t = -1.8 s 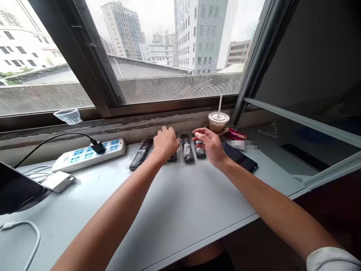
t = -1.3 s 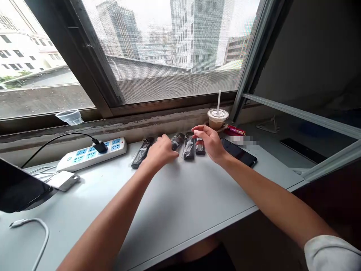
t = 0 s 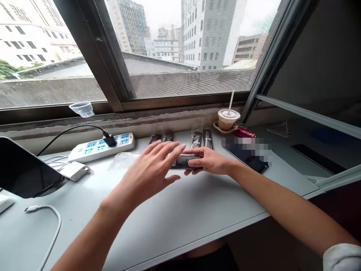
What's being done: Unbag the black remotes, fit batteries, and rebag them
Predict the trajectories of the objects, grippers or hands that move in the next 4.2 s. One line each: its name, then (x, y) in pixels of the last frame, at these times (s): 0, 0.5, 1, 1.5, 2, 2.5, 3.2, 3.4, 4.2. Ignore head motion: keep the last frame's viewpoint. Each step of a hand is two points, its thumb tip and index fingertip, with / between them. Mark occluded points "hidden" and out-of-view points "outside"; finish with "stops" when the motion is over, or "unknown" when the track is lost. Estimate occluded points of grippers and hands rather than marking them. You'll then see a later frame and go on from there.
black remote: (182, 160) (181, 164) (199, 148) (199, 173) (179, 161) (177, 160) (156, 155) stops
clear plastic sleeve: (174, 161) (150, 169) (165, 178) (168, 185) stops
left hand: (174, 172)/(184, 148) (145, 173)/(155, 166) (158, 185)/(164, 167) (183, 176)/(189, 162) (173, 169)/(182, 158) (168, 167)/(182, 157) (152, 160)/(156, 149) (153, 162)/(158, 151) (155, 163)/(159, 151)
right hand: (187, 165)/(177, 154) (192, 163)/(191, 160) (201, 133)/(202, 135) (193, 170)/(180, 162) (187, 159)/(185, 154) (187, 161)/(183, 153) (192, 159)/(192, 154) (192, 157)/(189, 142) (194, 158)/(187, 142)

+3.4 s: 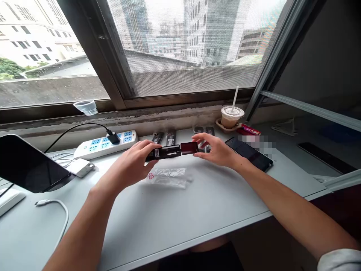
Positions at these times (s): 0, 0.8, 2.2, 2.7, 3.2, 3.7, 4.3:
black remote: (160, 153) (160, 154) (184, 158) (186, 157) (195, 146) (194, 147) (190, 149)
clear plastic sleeve: (165, 178) (165, 178) (165, 178) (165, 178) (170, 178) (169, 169) (161, 203)
left hand: (156, 159)/(161, 148) (158, 160)/(162, 148) (177, 166)/(192, 156) (178, 164)/(191, 154) (167, 189)/(174, 165) (170, 179)/(174, 160) (185, 179)/(187, 155)
right hand: (195, 155)/(191, 140) (196, 155)/(190, 139) (191, 150)/(189, 154) (189, 152)/(183, 154) (196, 148)/(203, 125) (194, 151)/(204, 124) (188, 159)/(203, 128)

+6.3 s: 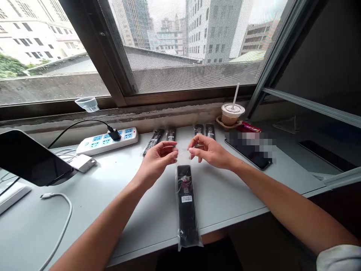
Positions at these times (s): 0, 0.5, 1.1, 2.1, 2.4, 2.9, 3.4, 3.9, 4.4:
black remote: (187, 202) (188, 201) (190, 200) (196, 177) (188, 162) (190, 139) (190, 135) stops
black remote: (170, 135) (170, 135) (170, 135) (170, 135) (170, 135) (172, 135) (173, 135) (161, 133) (154, 120)
clear plastic sleeve: (187, 198) (188, 197) (189, 196) (195, 176) (187, 161) (190, 139) (190, 135) stops
clear plastic sleeve: (170, 135) (170, 135) (170, 135) (170, 135) (170, 135) (172, 135) (173, 135) (161, 132) (160, 120)
left hand: (183, 152)/(178, 146) (183, 154)/(179, 146) (181, 150)/(176, 145) (182, 150)/(185, 151) (185, 147)/(179, 141) (189, 129)/(189, 127) (174, 152)/(169, 145) (161, 138)/(155, 132) (130, 111)/(123, 100)
right hand: (188, 152)/(192, 150) (189, 152)/(190, 152) (188, 155)/(182, 138) (195, 147)/(190, 149) (194, 141)/(191, 142) (193, 144)/(190, 143) (193, 143)/(190, 143) (193, 143)/(190, 143) (194, 136)/(190, 141)

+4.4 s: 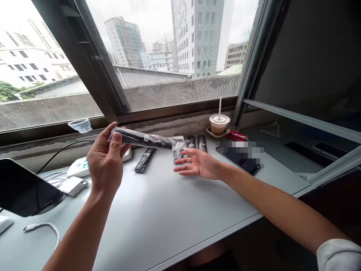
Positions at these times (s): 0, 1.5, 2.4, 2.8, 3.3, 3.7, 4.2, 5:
black remote: (144, 139) (170, 162) (176, 152) (172, 159) (171, 163) (162, 162) (153, 165) (155, 163)
clear plastic sleeve: (149, 139) (146, 171) (165, 189) stops
left hand: (121, 133)/(116, 123) (153, 177)/(151, 171) (169, 191)/(171, 170) (172, 174)/(180, 161) (165, 171)/(177, 161) (155, 169)/(160, 156) (149, 171)/(152, 159) (152, 169)/(155, 158)
right hand: (184, 149)/(181, 154) (184, 158)/(185, 153) (183, 160)/(177, 146) (180, 160)/(180, 153) (179, 162)/(177, 157) (185, 162)/(183, 156) (186, 163)/(181, 153) (189, 162)/(180, 148)

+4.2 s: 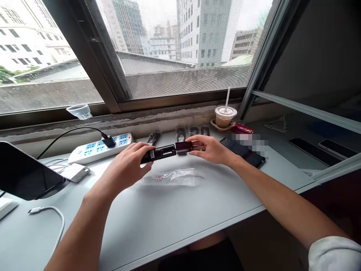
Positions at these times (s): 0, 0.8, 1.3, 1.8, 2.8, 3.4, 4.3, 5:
black remote: (157, 154) (159, 153) (161, 151) (173, 153) (182, 155) (193, 138) (189, 142) (183, 156)
clear plastic sleeve: (172, 178) (172, 178) (172, 178) (172, 178) (172, 178) (178, 176) (159, 191) (176, 213)
left hand: (152, 161)/(155, 149) (154, 159)/(158, 148) (155, 157)/(161, 145) (163, 160)/(172, 148) (176, 163)/(189, 155) (177, 179)/(185, 164) (180, 177)/(181, 151) (177, 156)/(178, 160)
right hand: (191, 154)/(185, 143) (193, 154)/(184, 139) (192, 141)/(186, 145) (189, 142)/(184, 145) (187, 148)/(181, 149) (194, 142)/(207, 118) (188, 146)/(205, 124) (186, 153)/(187, 130)

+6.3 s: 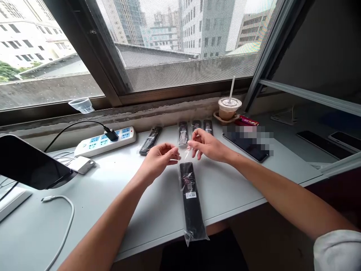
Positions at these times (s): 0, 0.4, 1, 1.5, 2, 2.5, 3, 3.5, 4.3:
black remote: (191, 198) (187, 190) (190, 182) (189, 175) (165, 150) (169, 133) (166, 128) stops
black remote: (150, 141) (150, 141) (150, 141) (150, 141) (150, 140) (151, 139) (151, 139) (140, 129) (172, 150)
clear plastic sleeve: (191, 195) (187, 184) (190, 181) (189, 173) (165, 149) (169, 134) (166, 128) stops
clear plastic sleeve: (150, 141) (150, 141) (150, 141) (150, 141) (150, 140) (151, 139) (151, 139) (147, 130) (160, 148)
left hand: (183, 147)/(177, 152) (175, 142)/(174, 145) (176, 150)/(182, 147) (185, 153)/(182, 155) (170, 138)/(165, 133) (168, 126)/(167, 123) (149, 147)/(142, 140) (126, 119)/(113, 103) (167, 162)/(170, 134)
right hand: (186, 143)/(192, 141) (184, 153)/(184, 163) (187, 148)/(181, 148) (195, 146)/(187, 147) (195, 131)/(189, 134) (191, 134)/(187, 139) (191, 136)/(187, 140) (190, 133)/(186, 136) (185, 155)/(177, 146)

